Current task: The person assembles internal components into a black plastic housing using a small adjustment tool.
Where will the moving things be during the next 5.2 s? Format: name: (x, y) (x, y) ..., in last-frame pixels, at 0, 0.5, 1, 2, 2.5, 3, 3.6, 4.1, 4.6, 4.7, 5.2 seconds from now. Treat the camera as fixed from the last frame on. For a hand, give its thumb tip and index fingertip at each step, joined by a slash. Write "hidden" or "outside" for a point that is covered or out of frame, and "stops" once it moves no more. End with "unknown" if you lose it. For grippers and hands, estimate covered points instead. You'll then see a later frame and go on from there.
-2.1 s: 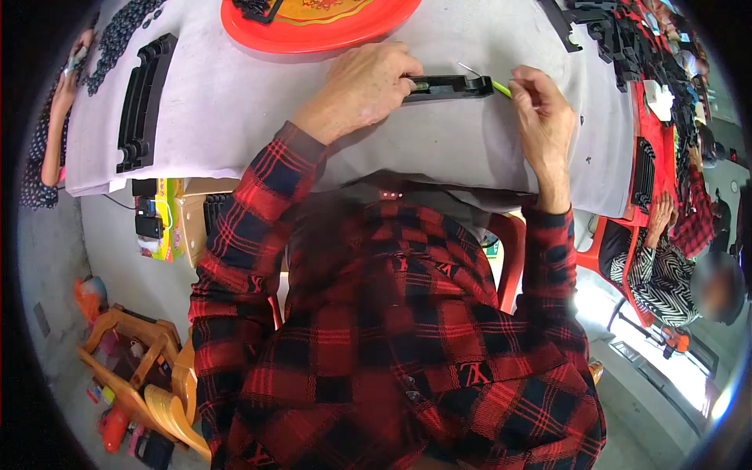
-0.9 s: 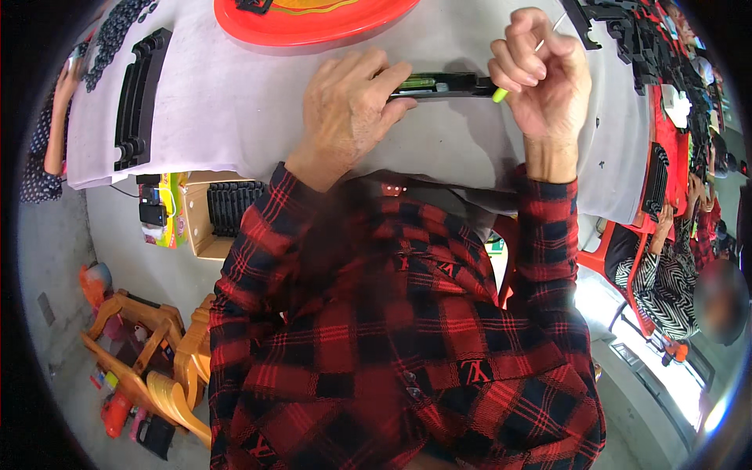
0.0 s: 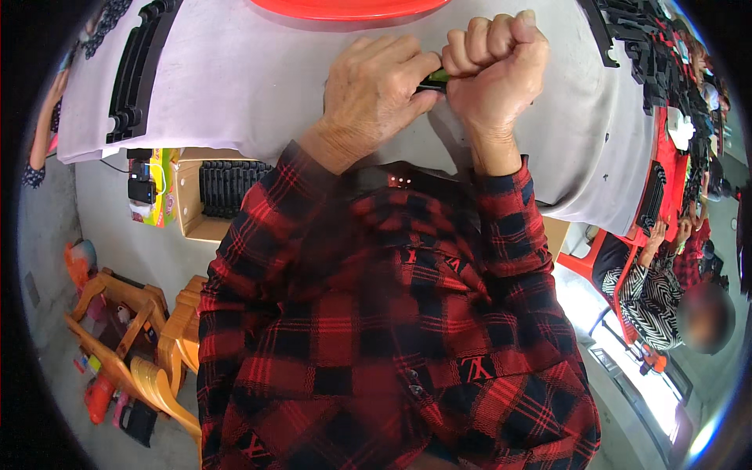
metal pick tool with yellow-green handle: (482, 61) (475, 59) (495, 63) (494, 63) (499, 64) (474, 63) (496, 67) (494, 66) (498, 69) (490, 67) (549, 79)
right hand: (526, 14)/(505, 57) (516, 12)/(488, 53) (572, 18)/(543, 38) (593, 18)/(563, 43) (580, 1)/(545, 32) outside/(481, 6) (583, 25)/(532, 51) (571, 26)/(517, 51) (567, 25)/(510, 54) (559, 22)/(503, 50) (614, 50)/(574, 61)

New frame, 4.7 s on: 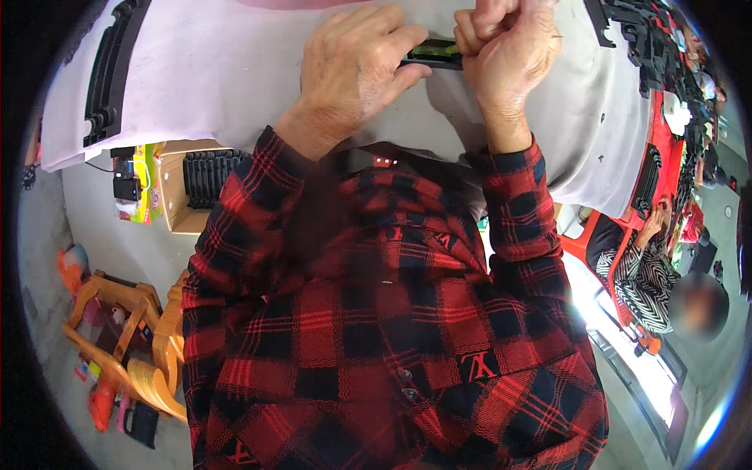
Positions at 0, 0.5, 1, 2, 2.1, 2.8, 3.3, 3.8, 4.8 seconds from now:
long black plastic housing: (414, 54) (432, 55) (421, 58) (422, 57) (425, 58) (437, 74) (449, 69) stops
metal pick tool with yellow-green handle: (486, 43) (547, 57) hidden hidden hidden hidden hidden hidden hidden
small flat black strip: hidden hidden hidden outside outside outside outside outside (466, 30)
left hand: (429, 67)/(428, 37) (419, 70)/(428, 32) (393, 74)/(391, 30) (405, 77)/(403, 38) (406, 78)/(405, 40) (415, 92)/(414, 60) (435, 92)/(429, 52) outside/(414, 15) (434, 58)/(423, 36)
right hand: (562, 1)/(501, 27) (618, 35)/(576, 42) (517, 5)/outside outside outside outside outside (444, 5)/outside (498, 32)/(493, 27)

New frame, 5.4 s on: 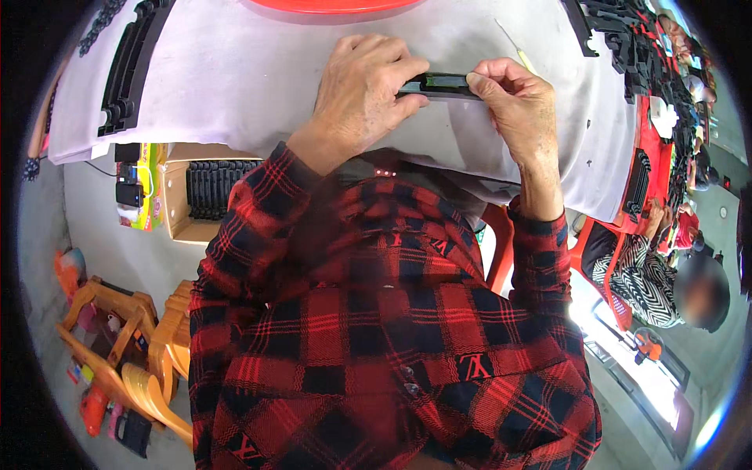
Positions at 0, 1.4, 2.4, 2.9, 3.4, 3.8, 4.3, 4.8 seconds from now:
small flat black strip: (449, 80) (448, 83) (452, 81) (450, 82) (453, 82) (468, 82) (461, 83) (474, 84)
left hand: (417, 101)/(424, 68) (418, 106)/(436, 81) (415, 99)/(431, 87) (419, 99)/(437, 83) (428, 99)/(449, 81) stops
right hand: (469, 75)/(470, 78) (469, 79)/(478, 77) (477, 82)/(483, 68) (463, 104)/(473, 73) (461, 108)/(464, 68) (499, 93)/(503, 76) (467, 100)/(469, 76) (526, 44)/(533, 47)

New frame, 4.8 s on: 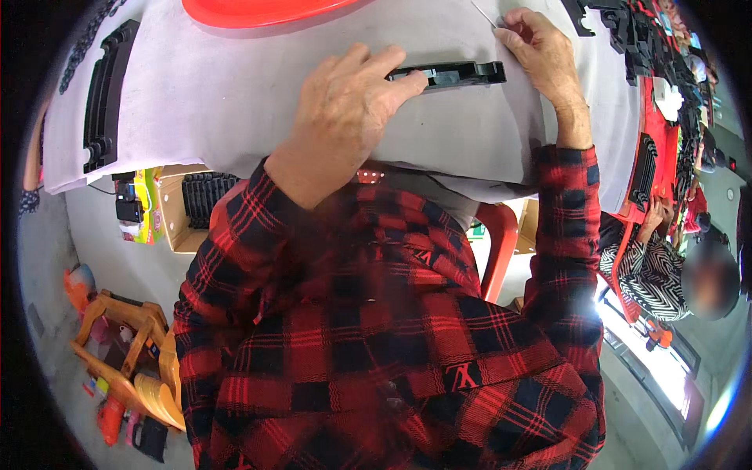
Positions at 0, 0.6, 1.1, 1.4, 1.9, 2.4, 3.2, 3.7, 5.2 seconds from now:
metal pick tool with yellow-green handle: (501, 32) (526, 46) (521, 55) (480, 50) (483, 61) (472, 58) (478, 59) (476, 57) (471, 58)
right hand: (509, 26)/(518, 29) (521, 32)/(514, 29) (572, 14)/(546, 54) (534, 0)/(495, 37) (561, 22)/(517, 63) (531, 10)/(497, 56) (542, 19)/(504, 60) (511, 5)/(480, 56) (523, 12)/(492, 53)

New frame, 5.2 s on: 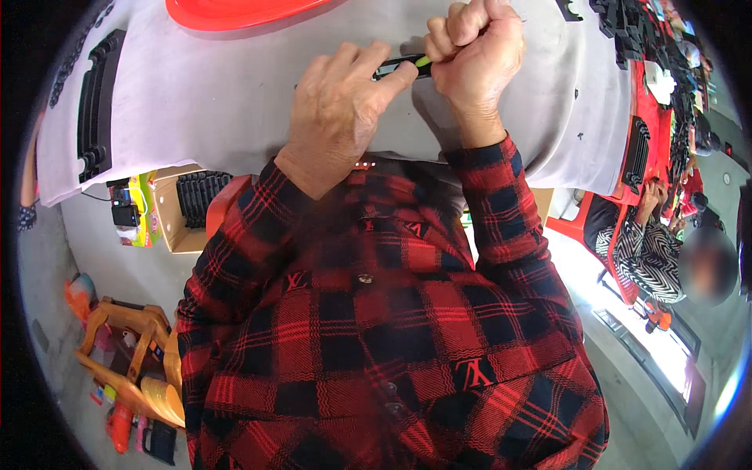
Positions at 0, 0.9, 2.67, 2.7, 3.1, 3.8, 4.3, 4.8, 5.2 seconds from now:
metal pick tool with yellow-green handle: (456, 46) (461, 47) (459, 49) (460, 47) (453, 46) (448, 46) (469, 42) (489, 40) (493, 42)
right hand: outside/(477, 40) (521, 7)/(483, 53) outside/(482, 46) outside/(485, 46) outside/(476, 43) outside/(467, 38) outside/(448, 41) outside/(519, 31) (523, 5)/(516, 19)

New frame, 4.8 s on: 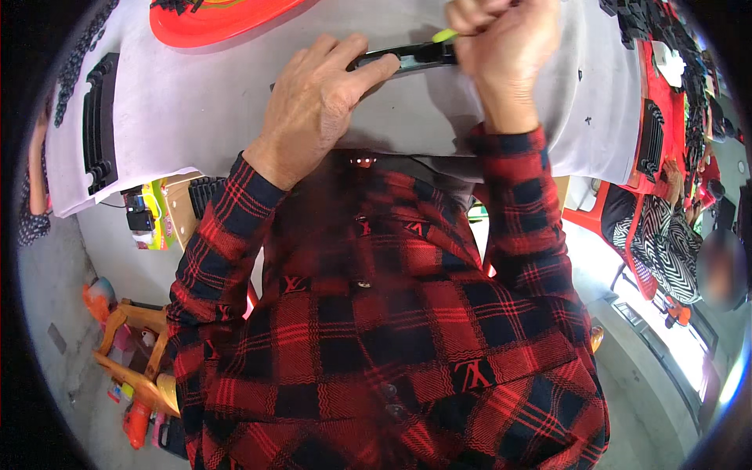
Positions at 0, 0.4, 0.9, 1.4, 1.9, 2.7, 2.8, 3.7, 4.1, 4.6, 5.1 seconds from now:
long black plastic housing: (381, 62) (379, 61) (384, 63) (367, 49) (393, 29) (387, 76) (383, 73) (371, 76) stops
metal pick tool with yellow-green handle: (472, 22) (479, 25) (486, 27) (492, 30) stops
left hand: (359, 88)/(388, 60) (362, 82)/(382, 66) (348, 100)/(369, 75) (395, 138)/(380, 94) (399, 90)/(379, 34) (338, 100)/(357, 65) (344, 100)/(358, 60) (358, 90)/(366, 75) (336, 102)/(330, 76) (359, 98)/(374, 73) (362, 97)/(380, 78)
right hand: outside/(502, 9) outside/(506, 1) (431, 43)/(440, 16) (419, 82)/(432, 63) (377, 132)/(401, 80) (422, 96)/(432, 54) (420, 96)/(428, 53) (417, 93)/(421, 63) (420, 93)/(427, 63) (415, 100)/(407, 74) (416, 96)/(402, 80)

